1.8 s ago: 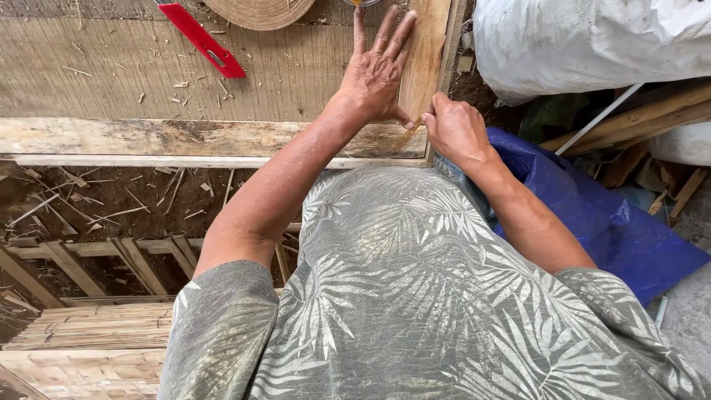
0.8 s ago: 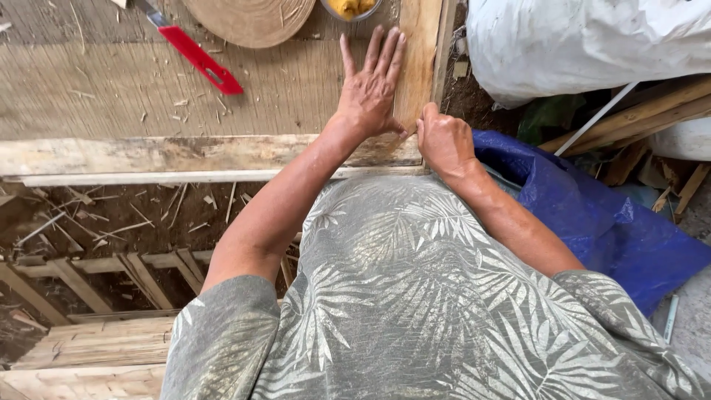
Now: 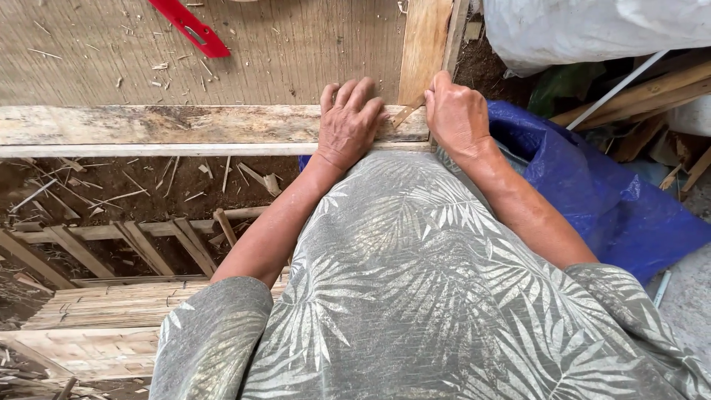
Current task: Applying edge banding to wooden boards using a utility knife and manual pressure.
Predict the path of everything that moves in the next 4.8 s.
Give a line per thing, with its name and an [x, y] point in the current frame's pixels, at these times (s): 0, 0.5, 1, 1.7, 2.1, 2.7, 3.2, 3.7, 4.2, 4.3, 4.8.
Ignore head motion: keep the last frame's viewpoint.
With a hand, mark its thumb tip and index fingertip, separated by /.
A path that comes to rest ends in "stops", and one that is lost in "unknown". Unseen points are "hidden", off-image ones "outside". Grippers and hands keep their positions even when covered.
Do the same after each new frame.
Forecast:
left hand: [388, 110]/[380, 104] [396, 114]/[377, 115] [403, 114]/[380, 115] [411, 81]/[400, 32] [411, 83]/[402, 34] [415, 103]/[411, 47] [414, 103]/[412, 47] [406, 109]/[410, 48] [404, 111]/[409, 48] stops
right hand: [428, 93]/[438, 94] [427, 92]/[439, 90] [427, 90]/[438, 88] [422, 95]/[433, 96] [422, 95]/[433, 94] [426, 91]/[441, 87] [395, 143]/[414, 101] [399, 117]/[430, 82] [411, 113]/[431, 82] [404, 120]/[422, 88] [402, 116]/[429, 85]

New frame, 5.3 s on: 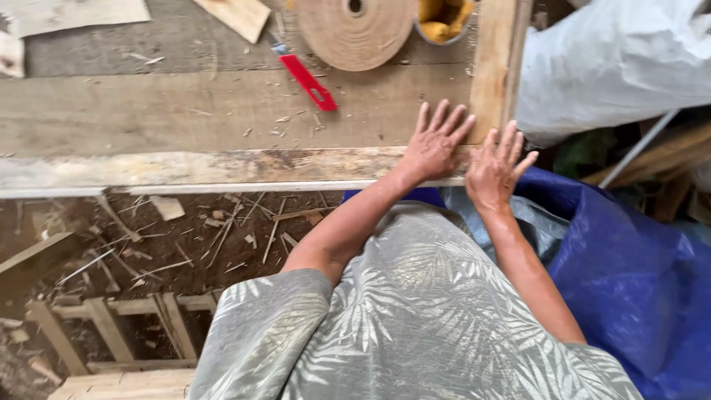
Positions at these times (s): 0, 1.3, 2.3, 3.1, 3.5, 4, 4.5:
red utility knife: [303, 78] [290, 81] [407, 105] [340, 68] [316, 51] [310, 41] [297, 46]
left hand: [464, 161]/[474, 119] outside [309, 102]/[294, 65] [259, 50]/[260, 54] [251, 34]/[257, 34] [273, 30]/[263, 14] [283, 35]/[268, 19]
right hand: [473, 150]/[495, 131] [311, 102]/[295, 73] [411, 113]/[411, 106] [346, 84]/[343, 74] [329, 72]/[318, 39] [324, 65]/[315, 28] [313, 73]/[301, 32]

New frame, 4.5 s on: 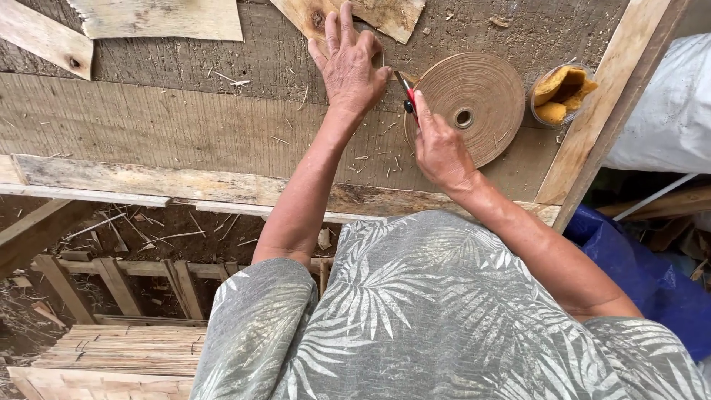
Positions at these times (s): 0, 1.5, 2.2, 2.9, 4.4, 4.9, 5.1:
red utility knife: [411, 100] [399, 153] stops
short strip of brown tape: [396, 74] [432, 153] [590, 214] hidden hidden hidden hidden
left hand: [388, 74]/[377, 57] [438, 152]/[438, 84] [572, 210]/[546, 159] [542, 183]/[523, 160] [575, 96]/[550, 77] [557, 96]/[544, 50] [556, 93]/[542, 46]
right hand: [421, 129]/[421, 91] [457, 157]/[444, 144] [628, 210]/[624, 216] [555, 91]/[558, 87] [557, 78]/[567, 73] [562, 75]/[566, 80] [575, 71]/[575, 78]

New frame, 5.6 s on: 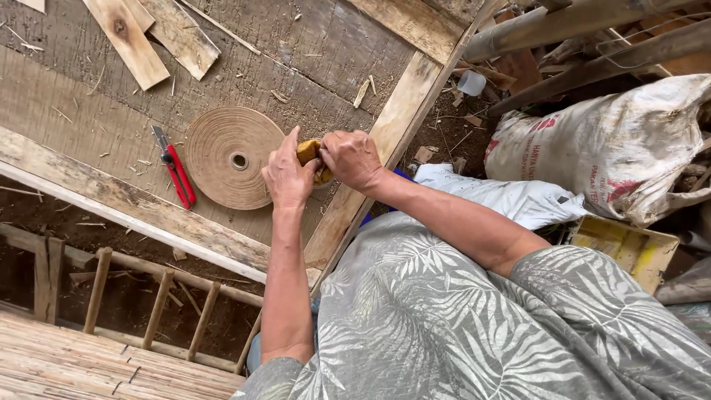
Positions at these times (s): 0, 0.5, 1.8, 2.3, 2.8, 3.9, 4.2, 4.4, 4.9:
short strip of brown tape: hidden [415, 63] [482, 30] [445, 23] [430, 20] [428, 47] [426, 49] [432, 45] [434, 44]
left hand: [316, 164]/[297, 129] [337, 126]/[329, 98] [438, 64]/[417, 45] [435, 65]/[417, 49] [429, 65]/[419, 48] [393, 68]/[396, 35] [410, 51]/[400, 32] [417, 48]/[399, 27] [421, 47]/[398, 22]
right hand: [322, 149]/[328, 151] [434, 61]/[437, 67] [507, 20]/[513, 22] [469, 10]/[473, 13] [456, 5]/[459, 12] [445, 32]/[449, 33] [442, 39]/[449, 43] [448, 40]/[455, 41] [449, 38]/[458, 42]

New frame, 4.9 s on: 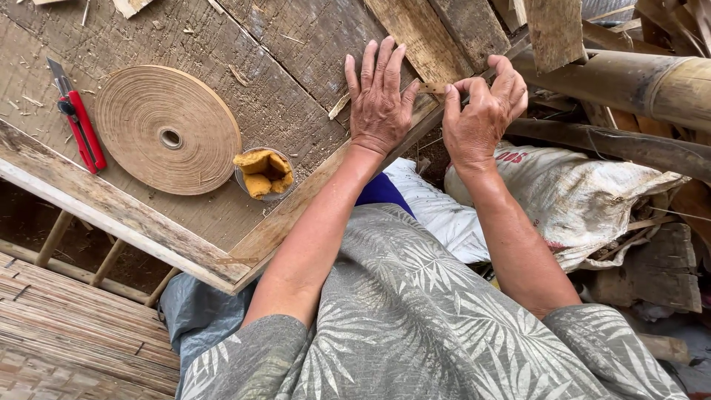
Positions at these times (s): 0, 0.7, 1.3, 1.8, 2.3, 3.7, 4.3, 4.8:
left hand: [417, 81]/[402, 46] [416, 83]/[400, 45] [413, 84]/[416, 59] [417, 86]/[401, 43] [414, 83]/[401, 35] [441, 91]/[389, 27] [440, 73]/[389, 20] [286, 232]/[254, 204]
right hand: [449, 87]/[456, 96] [449, 85]/[461, 82] [415, 121]/[424, 90] [439, 100]/[441, 92] [436, 106]/[436, 93] [465, 171]/[485, 140] [424, 186]/[427, 169] [379, 211]/[382, 205]

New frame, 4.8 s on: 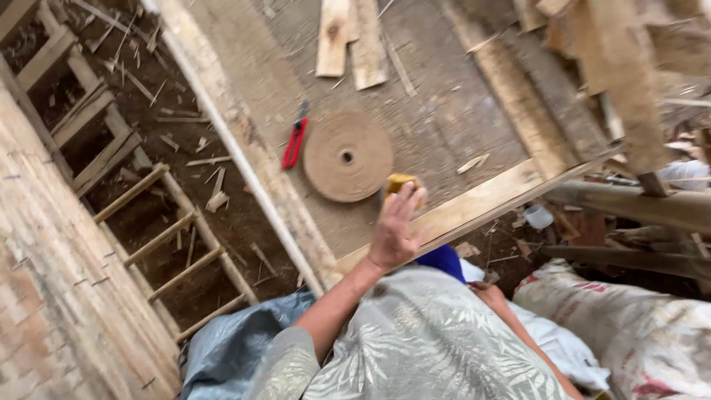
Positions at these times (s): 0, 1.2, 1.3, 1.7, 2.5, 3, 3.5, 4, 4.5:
large roll of brown banding tape: [347, 157] [347, 157] [347, 157] [347, 157] [347, 157] [347, 157] [347, 157] [334, 140] [320, 118]
left hand: [430, 223]/[422, 187] [262, 185]/[242, 175] [257, 185]/[241, 176] [246, 190]/[242, 172] [186, 182]/[192, 184] [258, 98]/[273, 91] [307, 103]/[317, 93] [322, 89]/[320, 96] [293, 86]/[300, 92]
right hand: [464, 284]/[465, 282] [396, 265]/[422, 259] [392, 263]/[419, 259] [398, 262]/[417, 262] [392, 264]/[393, 267] [363, 246]/[383, 248] [352, 199]/[368, 213] [348, 188]/[357, 193] [352, 191]/[358, 193]

